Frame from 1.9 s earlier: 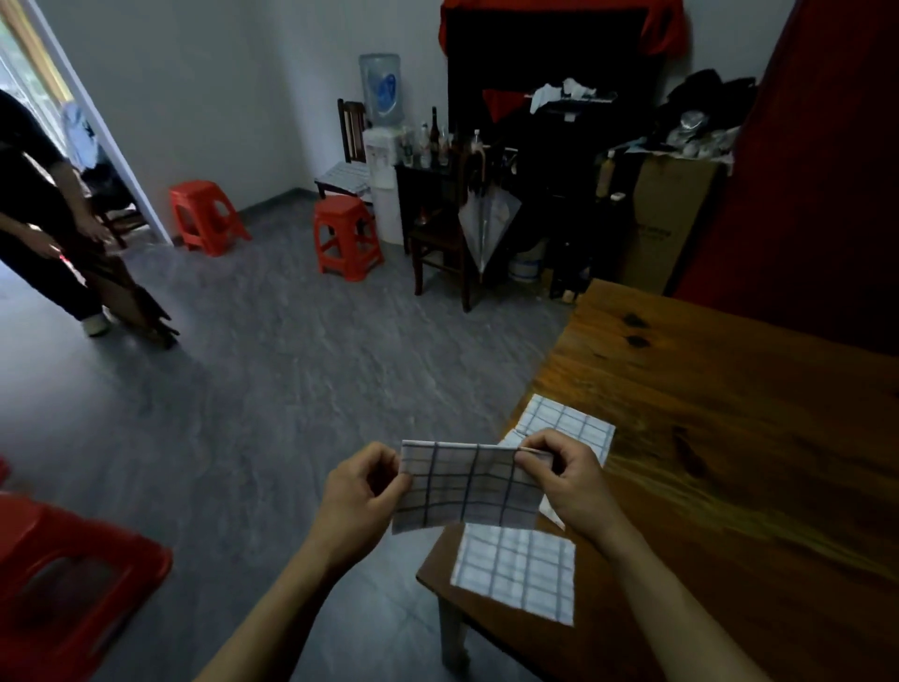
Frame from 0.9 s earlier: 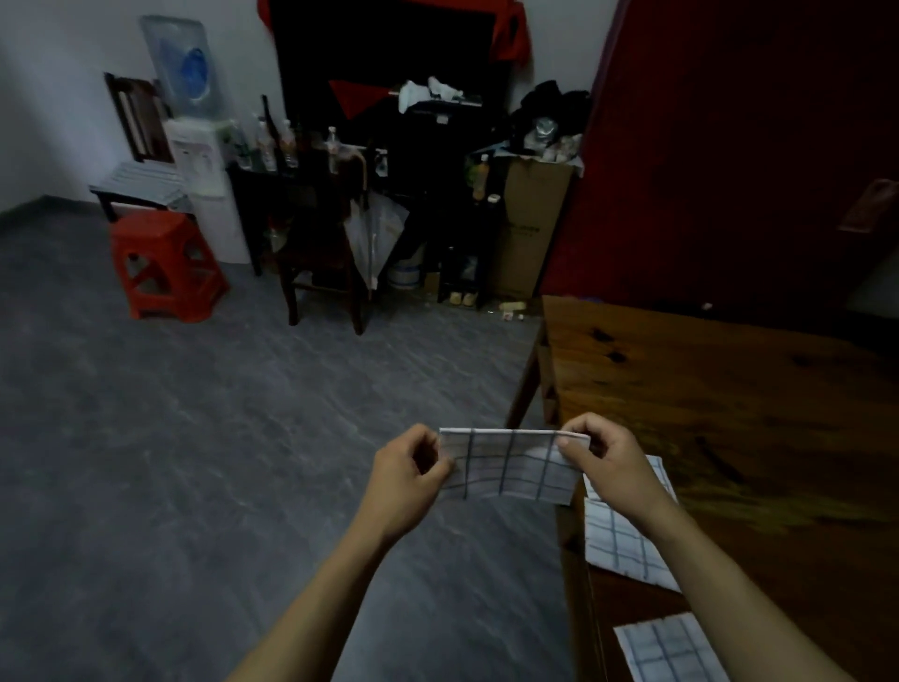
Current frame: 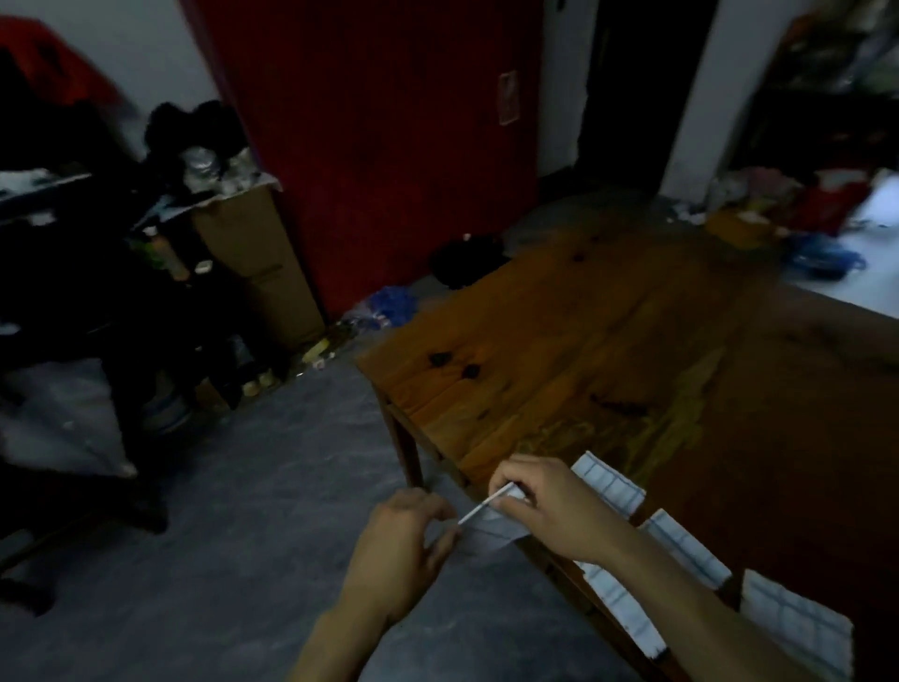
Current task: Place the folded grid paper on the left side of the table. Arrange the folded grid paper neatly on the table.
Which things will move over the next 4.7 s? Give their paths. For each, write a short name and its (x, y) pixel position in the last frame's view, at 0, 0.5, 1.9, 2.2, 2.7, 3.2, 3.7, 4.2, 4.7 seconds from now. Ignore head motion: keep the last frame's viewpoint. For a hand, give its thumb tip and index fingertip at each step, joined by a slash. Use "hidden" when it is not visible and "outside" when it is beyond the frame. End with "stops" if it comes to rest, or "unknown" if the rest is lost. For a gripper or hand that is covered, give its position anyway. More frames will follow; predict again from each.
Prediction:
folded white grid paper: (489, 526) (461, 481) (520, 435) (517, 435) (512, 445) (514, 445) (508, 434) stops
left hand: (461, 526)/(454, 523) (445, 454)/(431, 465) (508, 394)/(516, 397) (504, 394)/(518, 382) (486, 416)/(499, 414) (470, 438)/(497, 423) (463, 433)/(487, 419) (454, 438)/(477, 429) (449, 444)/(468, 434)
right hand: (491, 498)/(493, 501) (477, 439)/(483, 434) (538, 437)/(536, 443) (531, 440)/(531, 442) (508, 455)/(525, 460) (493, 459)/(524, 452) (492, 458)/(518, 438) (490, 464)/(505, 451) (495, 458)/(508, 451)

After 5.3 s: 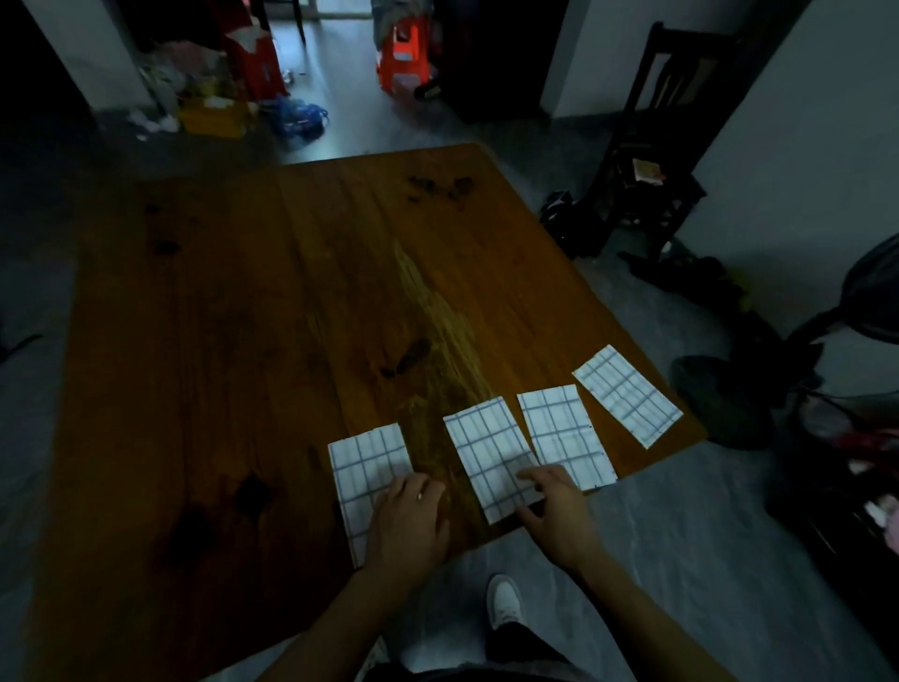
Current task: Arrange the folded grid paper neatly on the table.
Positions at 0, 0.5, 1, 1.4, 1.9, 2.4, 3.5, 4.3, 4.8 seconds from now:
folded white grid paper: (494, 457) (489, 459) (487, 456) (473, 455) (454, 459) stops
left hand: (449, 515)/(446, 487) (503, 524)/(481, 486) (498, 522)/(481, 486) (477, 519)/(465, 488) (462, 526)/(448, 497) (460, 524)/(451, 497) (461, 520)/(454, 512) (560, 488)/(546, 468) (579, 482)/(556, 446)
right hand: (516, 506)/(517, 474) (535, 512)/(524, 464) (531, 499)/(519, 463) (514, 497)/(502, 466) (496, 502)/(481, 474) (499, 508)/(487, 480) (512, 504)/(501, 477) (617, 473)/(607, 439) (613, 486)/(602, 443)

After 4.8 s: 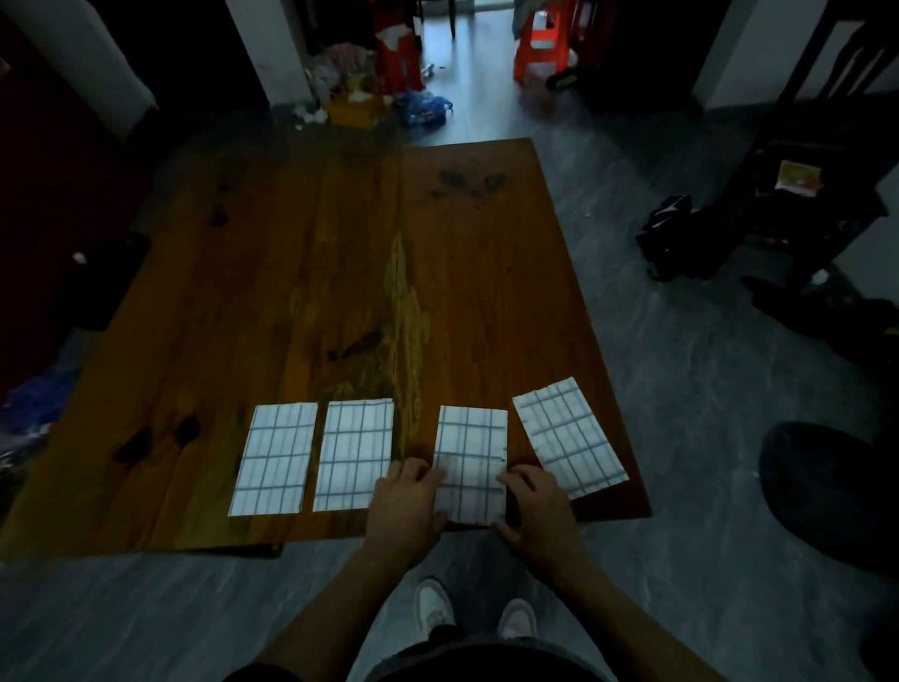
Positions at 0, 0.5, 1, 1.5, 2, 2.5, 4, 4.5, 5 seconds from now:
folded white grid paper: (471, 464) (470, 463) (458, 456) (460, 456) (446, 448) (437, 447) stops
left hand: (450, 512)/(445, 468) (454, 513)/(451, 467) (445, 507)/(438, 463) (446, 528)/(449, 494) (431, 511)/(429, 485) (423, 506)/(419, 468) (419, 496)/(415, 467) (479, 477)/(474, 451) (570, 470)/(552, 439)
right hand: (493, 529)/(501, 481) (488, 520)/(492, 476) (476, 512)/(478, 462) (486, 524)/(488, 480) (473, 504)/(466, 466) (458, 503)/(456, 464) (474, 479)/(478, 449) (558, 468)/(566, 438) (615, 477)/(611, 442)

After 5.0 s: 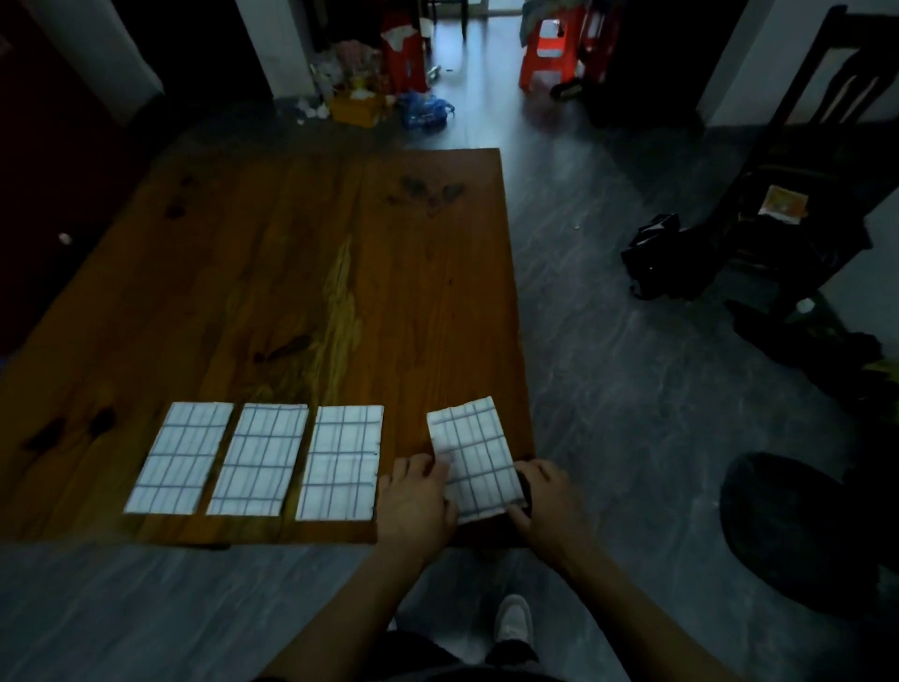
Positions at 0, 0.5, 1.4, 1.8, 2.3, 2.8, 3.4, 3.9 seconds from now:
folded white grid paper: (475, 460) (475, 457) (432, 443) (430, 442) (425, 453) stops
left hand: (458, 493)/(449, 459) (467, 517)/(464, 477) (406, 488)/(408, 448) (412, 502)/(411, 462) (402, 528)/(406, 488) (401, 542)/(407, 494) (397, 539)/(403, 500) (399, 523)/(401, 488)
right hand: (509, 503)/(512, 466) (505, 506)/(505, 471) (458, 496)/(456, 468) (451, 502)/(451, 469) (445, 518)/(444, 488) (441, 528)/(442, 495) (438, 530)/(439, 497) (434, 525)/(441, 496)

